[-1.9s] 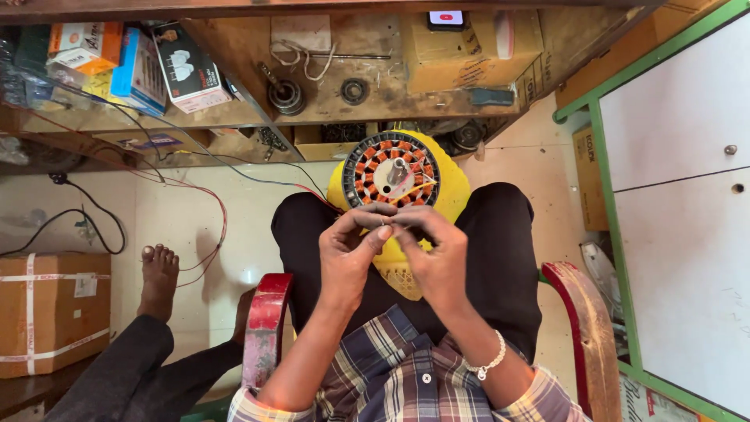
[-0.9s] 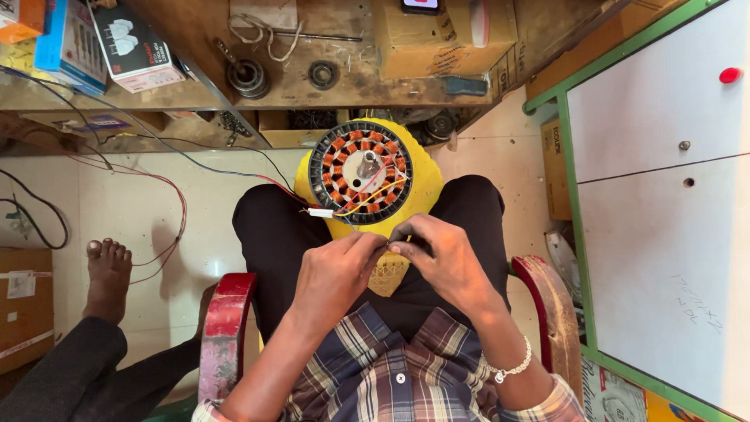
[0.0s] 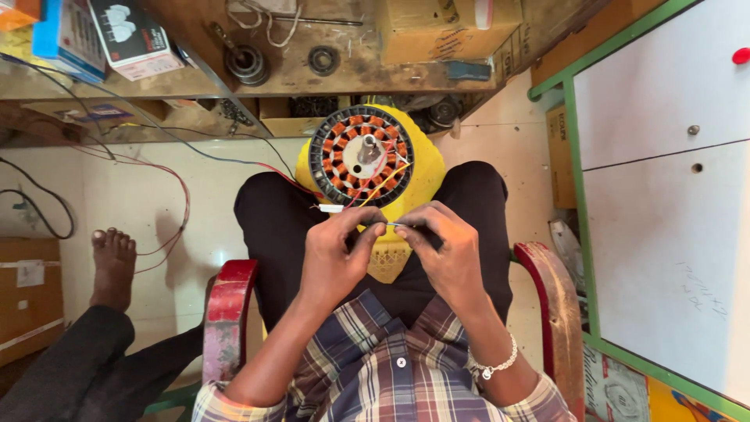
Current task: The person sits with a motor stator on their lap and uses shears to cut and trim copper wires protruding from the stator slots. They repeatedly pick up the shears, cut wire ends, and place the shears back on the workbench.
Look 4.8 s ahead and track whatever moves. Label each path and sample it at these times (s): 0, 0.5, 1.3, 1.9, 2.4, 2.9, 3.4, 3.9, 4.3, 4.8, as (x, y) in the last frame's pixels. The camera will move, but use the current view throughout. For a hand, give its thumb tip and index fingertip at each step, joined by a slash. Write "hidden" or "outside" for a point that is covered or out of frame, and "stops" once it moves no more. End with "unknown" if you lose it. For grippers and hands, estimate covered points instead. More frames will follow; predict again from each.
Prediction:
round motor stator with copper windings: (361, 156) (361, 156) (375, 155) (370, 146) (370, 144) (371, 143) (370, 147) stops
left hand: (380, 227)/(377, 215) (393, 229)/(394, 217) (388, 176)/(391, 163) (400, 162)/(409, 150) (409, 164)/(414, 157) (410, 167)/(412, 158) (411, 165)/(411, 158) (410, 172)/(411, 163) stops
right hand: (396, 231)/(405, 222) (424, 218)/(426, 226) (407, 165)/(412, 155) (428, 178)/(426, 176) (431, 167)/(431, 165) (432, 158)/(435, 159) (433, 160)/(436, 159) (415, 157)/(420, 154) (419, 160)/(425, 154) (414, 170)/(420, 162)

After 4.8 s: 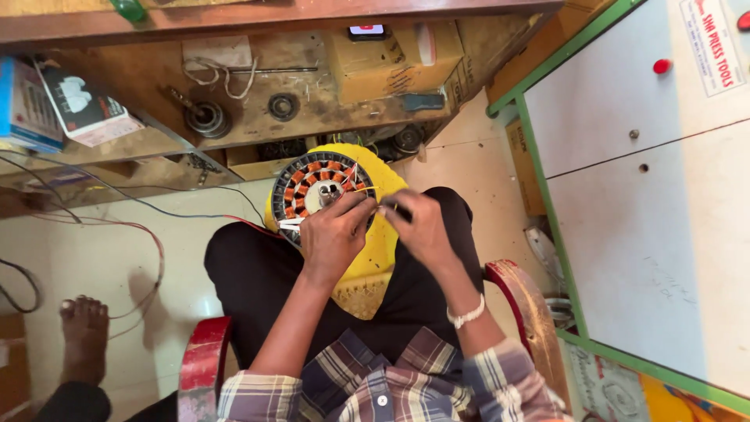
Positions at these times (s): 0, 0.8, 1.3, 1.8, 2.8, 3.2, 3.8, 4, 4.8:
right hand: (378, 209)/(383, 200) (379, 203)/(385, 195) (387, 198)/(391, 191) (387, 225)/(390, 215) (382, 220)/(384, 213) (380, 216)/(382, 207) (384, 212)/(388, 205) (384, 221)/(388, 213) (383, 205)/(386, 198)

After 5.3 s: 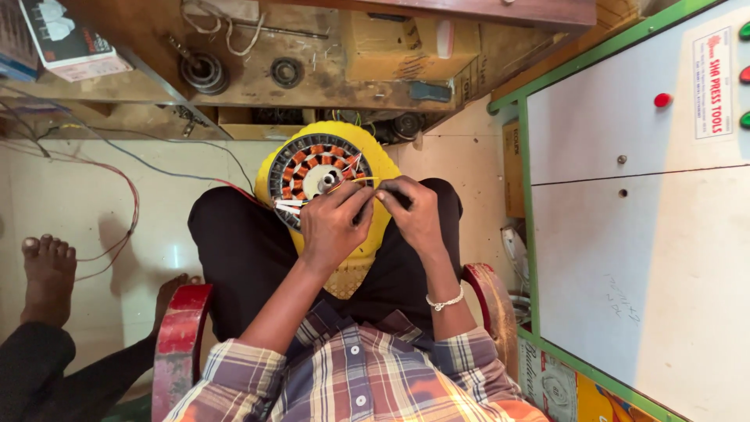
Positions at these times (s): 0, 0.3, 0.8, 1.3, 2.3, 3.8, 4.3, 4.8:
right hand: (379, 194)/(383, 187) (377, 209)/(380, 203) (379, 205)/(383, 198) (382, 192)/(386, 185) (378, 201)/(384, 195) (376, 188)/(381, 184) (377, 189)/(381, 182) (386, 193)/(392, 183)

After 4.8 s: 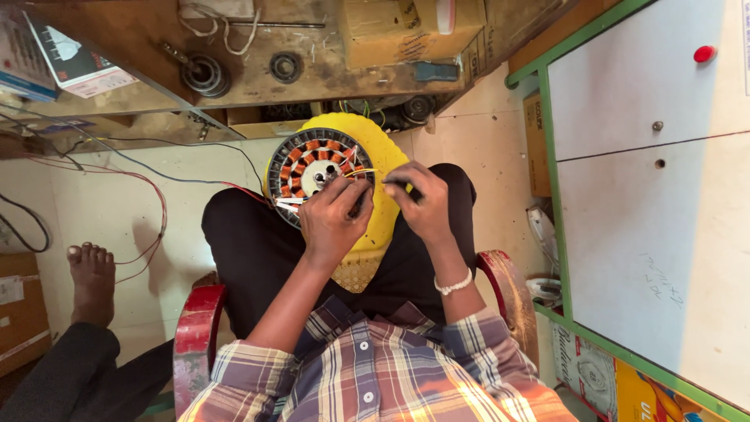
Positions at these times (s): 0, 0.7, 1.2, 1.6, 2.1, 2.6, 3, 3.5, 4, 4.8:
steel shears: hidden hidden hidden hidden hidden outside outside (483, 27) (397, 227) (396, 230)
right hand: (384, 186)/(389, 176) (381, 201)/(383, 188) (380, 184)/(384, 179) (379, 189)/(384, 189) (382, 181)/(386, 179) outside outside (484, 51)/(499, 14) (399, 278)/(417, 249) (397, 277)/(416, 255)

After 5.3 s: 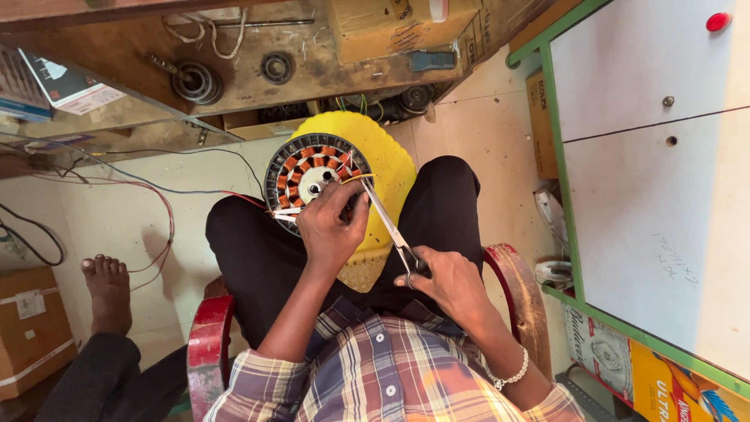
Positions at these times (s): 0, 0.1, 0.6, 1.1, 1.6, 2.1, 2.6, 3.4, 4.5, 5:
round motor stator with copper windings: (318, 183) (318, 181) (319, 182) (318, 181) (323, 176) (320, 178) (332, 176) (332, 176) (332, 176) (322, 181)
steel shears: (395, 233) (393, 232) (394, 234) (432, 219) outside hidden hidden hidden hidden hidden
black test clip with yellow cord: hidden hidden hidden hidden hidden hidden hidden (378, 173) (431, 176) (388, 168)
left hand: (362, 195)/(358, 186) (362, 194)/(358, 186) (361, 194)/(358, 186) (364, 193)/(360, 183) (362, 183)/(360, 177) (374, 189)/(362, 171) (325, 242)/(322, 234) (350, 269)/(350, 263) (280, 208)/(273, 201) (348, 204)/(337, 182)
right hand: (396, 282)/(415, 259) (394, 281)/(415, 260) (396, 280)/(421, 267) (420, 263)/(431, 230) outside (570, 21)/outside unknown

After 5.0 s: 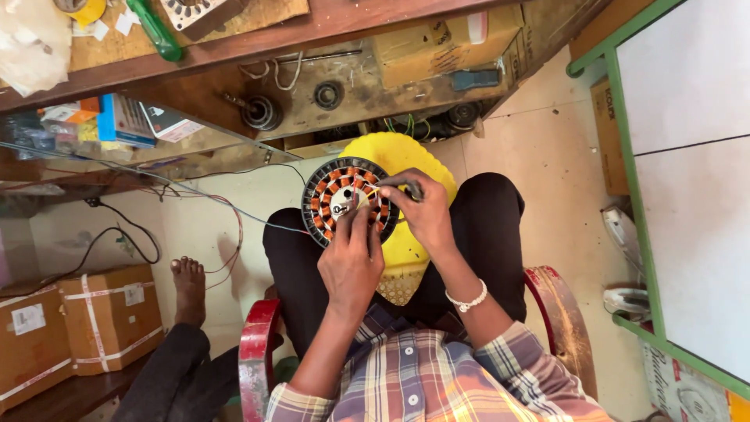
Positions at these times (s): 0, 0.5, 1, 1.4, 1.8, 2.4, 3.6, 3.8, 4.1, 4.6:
black test clip with yellow cord: (415, 190) (422, 194) (426, 188) (419, 185) (421, 181) (419, 185) (444, 182) (420, 179) (416, 178) (407, 175)
left hand: (373, 225)/(363, 205) (375, 218)/(375, 202) (377, 218)/(383, 201) (376, 211)/(381, 184) (368, 207)/(376, 183) (384, 210)/(385, 188) (374, 200)/(372, 188) (377, 198)/(375, 186) (380, 188)/(374, 181) (382, 180)/(375, 178)
right hand: (383, 192)/(386, 182) (395, 192)/(392, 185) (394, 199)/(416, 149) (390, 194)/(413, 150) (391, 191)/(413, 150) (391, 191)/(412, 154) (445, 194)/(438, 182) (422, 198)/(417, 184) (419, 193)/(412, 191) (412, 189)/(408, 189)

